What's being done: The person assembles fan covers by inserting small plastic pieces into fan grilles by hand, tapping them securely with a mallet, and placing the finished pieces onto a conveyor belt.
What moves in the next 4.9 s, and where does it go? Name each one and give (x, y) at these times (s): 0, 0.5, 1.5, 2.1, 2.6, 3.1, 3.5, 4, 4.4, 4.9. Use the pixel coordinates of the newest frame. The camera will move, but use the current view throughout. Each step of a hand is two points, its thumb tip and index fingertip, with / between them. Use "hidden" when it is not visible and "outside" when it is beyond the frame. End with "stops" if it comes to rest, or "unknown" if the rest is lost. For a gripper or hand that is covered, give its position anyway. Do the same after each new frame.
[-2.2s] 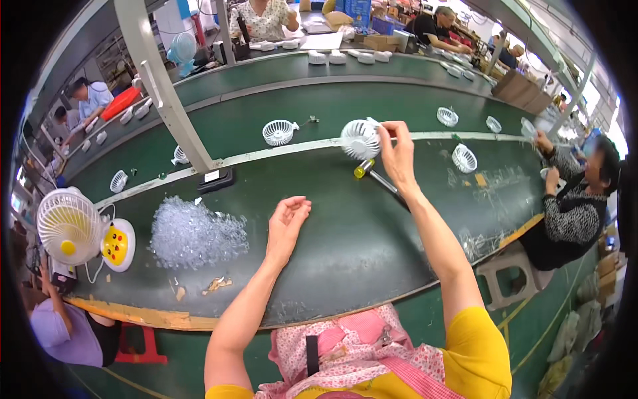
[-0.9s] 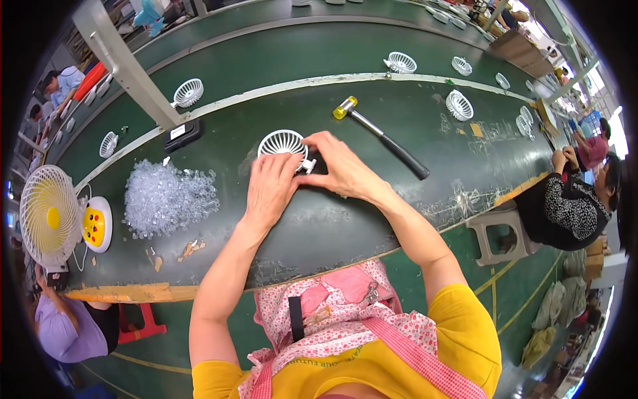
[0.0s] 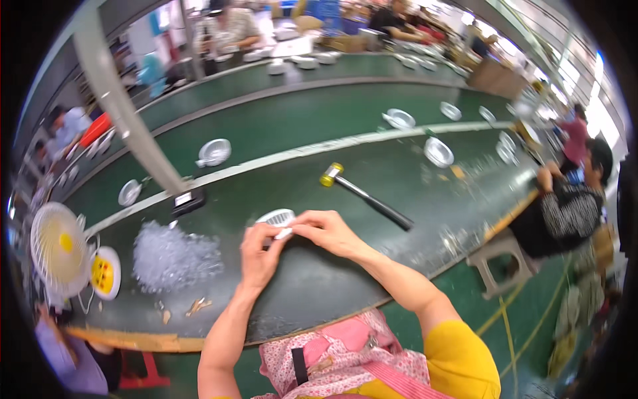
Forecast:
white round fan grille: (276, 223) (240, 259) (212, 286) (215, 301) (203, 310) (192, 330) (190, 330) (228, 314) (198, 329) (249, 260)
yellow-headed mallet with black grip: (367, 198) (367, 198) (331, 207) (349, 204) stops
left hand: (284, 237)/(278, 231) (296, 241)/(285, 222) (298, 249)/(285, 233) (220, 232)/(218, 232) (231, 227)/(230, 217) (273, 221)/(279, 215) (278, 227)/(280, 218) (297, 238)/(299, 231) (275, 222)/(284, 221) (254, 228)/(258, 229)
right hand: (292, 230)/(286, 226) (306, 203)/(305, 202) (338, 208)/(333, 198) (303, 209)/(296, 204) (302, 208)/(298, 206) (293, 220)/(290, 218) (295, 218)/(291, 218) (310, 221)/(307, 228) (294, 219)/(290, 219) (278, 226)/(279, 223)

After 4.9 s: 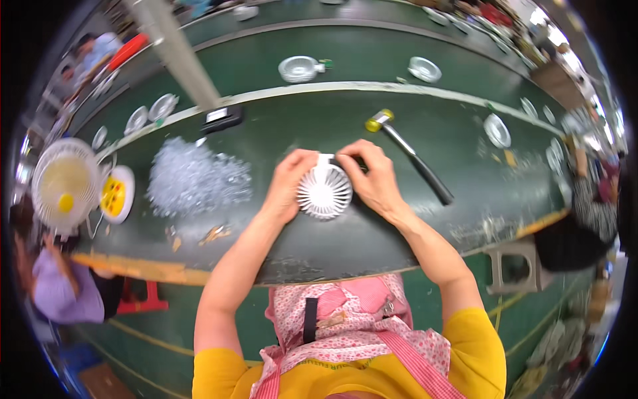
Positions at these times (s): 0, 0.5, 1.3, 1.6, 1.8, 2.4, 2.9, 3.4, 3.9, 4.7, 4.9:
white round fan grille: (324, 191) (346, 192) (362, 165) (473, 82) (499, 97) stops
white round fan grille: (298, 69) (298, 69) (298, 69) (298, 69) (298, 69) (330, 150) (319, 153) (313, 150) (337, 176) (339, 165) (345, 165)
yellow-headed mallet with black grip: (412, 155) (412, 155) (412, 155) (412, 155) (412, 155) (412, 155) (412, 155) (412, 155) (412, 155) (422, 149) (408, 168)
left hand: (316, 156)/(320, 157) (318, 153)/(321, 155) (332, 160)/(329, 144) (329, 155)/(322, 135) (329, 156)/(324, 136) (338, 176)/(338, 138) (341, 177)/(345, 168) (334, 167)/(333, 162) (342, 171)/(339, 160) (344, 184)/(345, 166) (349, 183)/(351, 166)
right hand: (344, 160)/(347, 158) (352, 165)/(356, 162) (358, 158)/(362, 152) (437, 87)/(440, 85) (404, 82)/(406, 70) (338, 175)/(337, 153) (355, 174)/(356, 162) (350, 170)/(349, 161) (356, 163)/(350, 161) (419, 152)/(417, 138) (404, 167)/(401, 151)

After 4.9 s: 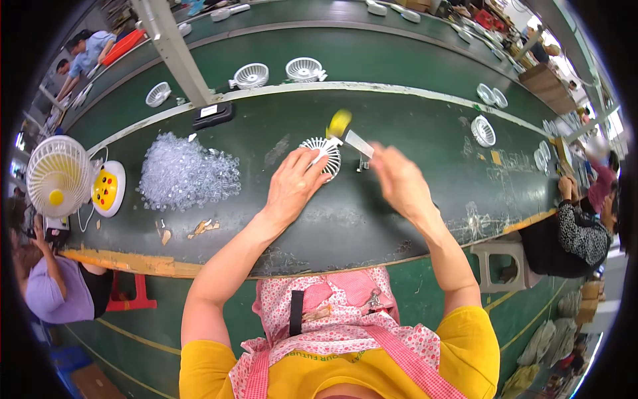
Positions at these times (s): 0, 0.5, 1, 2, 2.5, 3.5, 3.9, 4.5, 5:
white round fan grille: (320, 160) (315, 165) (311, 171) (312, 189) (312, 182) (327, 191) (338, 67) (368, 49) (368, 49)
white round fan grille: (158, 95) (158, 95) (158, 95) (158, 95) (158, 95) (158, 95) (158, 95) (231, 80) (287, 135)
yellow-headed mallet with black grip: (379, 158) (397, 149) stops
left hand: (324, 177)/(325, 160) (235, 160)/(231, 156) (269, 144)/(270, 138) (295, 158)/(298, 154) (287, 148)/(293, 142) (305, 159)/(308, 151) (304, 147)/(303, 131) (305, 154)/(301, 131) (307, 162)/(313, 151)
right hand: (375, 158)/(373, 143) (347, 149)/(343, 135) (328, 148)/(327, 141) (318, 155)/(313, 152) (319, 155)/(316, 148) (323, 151)/(315, 152) (326, 70)/(326, 55) (300, 90)/(299, 81) (321, 165)/(318, 141)

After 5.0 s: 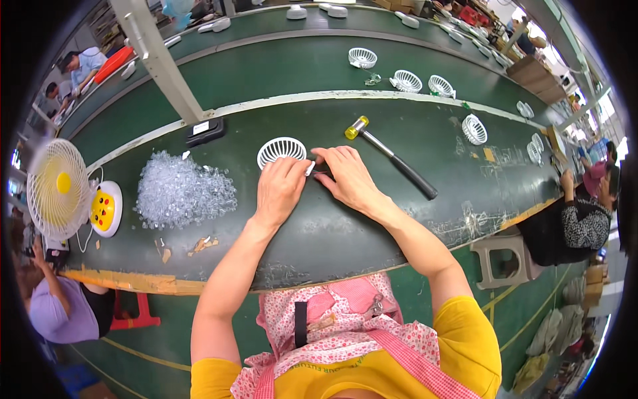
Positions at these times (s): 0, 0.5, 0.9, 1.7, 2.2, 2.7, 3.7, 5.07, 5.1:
white round fan grille: (282, 157) (285, 157) (310, 178) (322, 168) (316, 173) (311, 180) (308, 195) (441, 98) (441, 98)
yellow-headed mallet with black grip: (393, 157) (393, 157) (393, 157) (392, 155) (386, 151) (407, 152) stops
left hand: (303, 176)/(308, 164) (301, 175)/(303, 168) (308, 178)/(307, 169) (320, 191)/(322, 169) (294, 174)/(293, 158) (235, 172)/(232, 171) (290, 170)/(291, 160) (276, 159)/(279, 150) (277, 159)/(280, 150)
right hand: (317, 178)/(313, 155) (316, 172)/(315, 164) (321, 169)/(316, 171) (381, 155)/(382, 142) (380, 151)/(379, 141) (332, 159)/(332, 155) (312, 167)/(309, 160) (389, 97)/(393, 92) (408, 100)/(412, 94)

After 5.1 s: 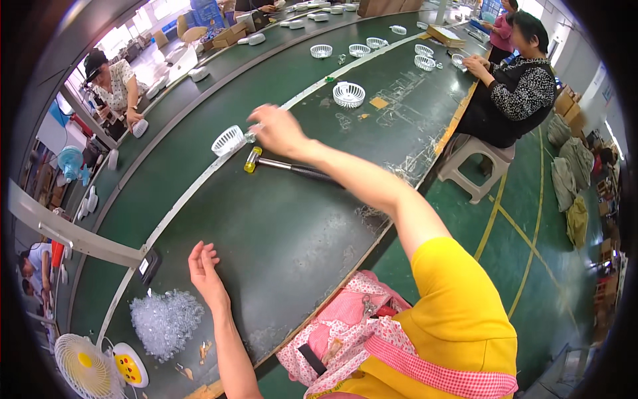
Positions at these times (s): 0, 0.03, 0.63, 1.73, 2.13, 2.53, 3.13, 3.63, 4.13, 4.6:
white round fan grille: (348, 95) (348, 95) (238, 164) (194, 258) (205, 251) (229, 255) (243, 242) (242, 240) (247, 243) (241, 258)
yellow-headed mallet with black grip: (293, 168) (293, 168) (293, 168) (293, 168) (293, 168) (293, 168) (297, 162) (271, 200) (283, 190) (283, 190)
left hand: (203, 252)/(201, 242) (203, 251)/(202, 242) (194, 255)/(188, 247) (223, 255)/(218, 245) (226, 254)/(220, 250) (224, 252)/(214, 243) (255, 256)/(234, 239) (254, 252)/(236, 239) (176, 285)/(173, 285) (179, 261)/(178, 261)
right hand: (248, 134)/(249, 126) (267, 121)/(267, 112) (271, 167)/(261, 166) (233, 253)/(232, 248) (230, 243)/(227, 242) (227, 236)/(223, 237) (292, 169)/(285, 154) (267, 199)/(258, 191) (246, 214)/(234, 207) (233, 231)/(230, 226)

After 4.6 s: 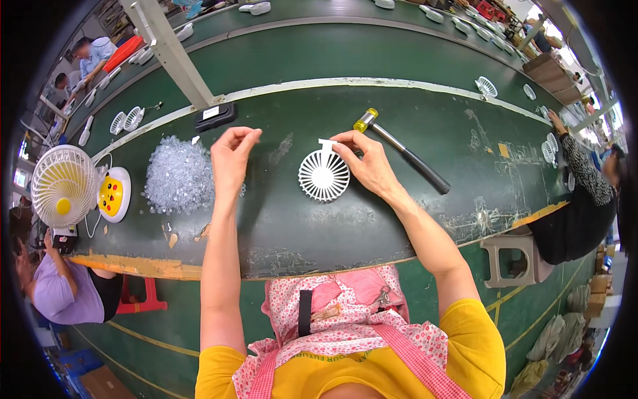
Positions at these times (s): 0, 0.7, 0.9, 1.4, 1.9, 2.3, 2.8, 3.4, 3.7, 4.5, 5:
white round fan grille: (324, 176) (325, 177) (328, 176) (325, 174) (336, 163) hidden hidden hidden (412, 84) stops
small orange wrapped snack: (327, 312) (327, 312) (327, 312) (327, 312) (327, 312) (327, 312) (331, 313) (309, 294) (354, 373) hidden hidden
left hand: (255, 134)/(254, 133) (301, 147)/(305, 141) (304, 149)/(307, 141) (302, 147)/(306, 139) (306, 144)/(307, 129) (304, 142)/(304, 122) (323, 320)/(323, 308) (311, 302)/(304, 293) (341, 353)/(331, 356) outside outside
right hand: (335, 147)/(333, 141) (326, 152)/(324, 144) (329, 151)/(328, 143) (326, 151)/(326, 143) (341, 124)/(341, 121) (347, 132)/(343, 122) (349, 140)/(345, 132) (350, 142)/(345, 135) (346, 144)/(342, 138) stops

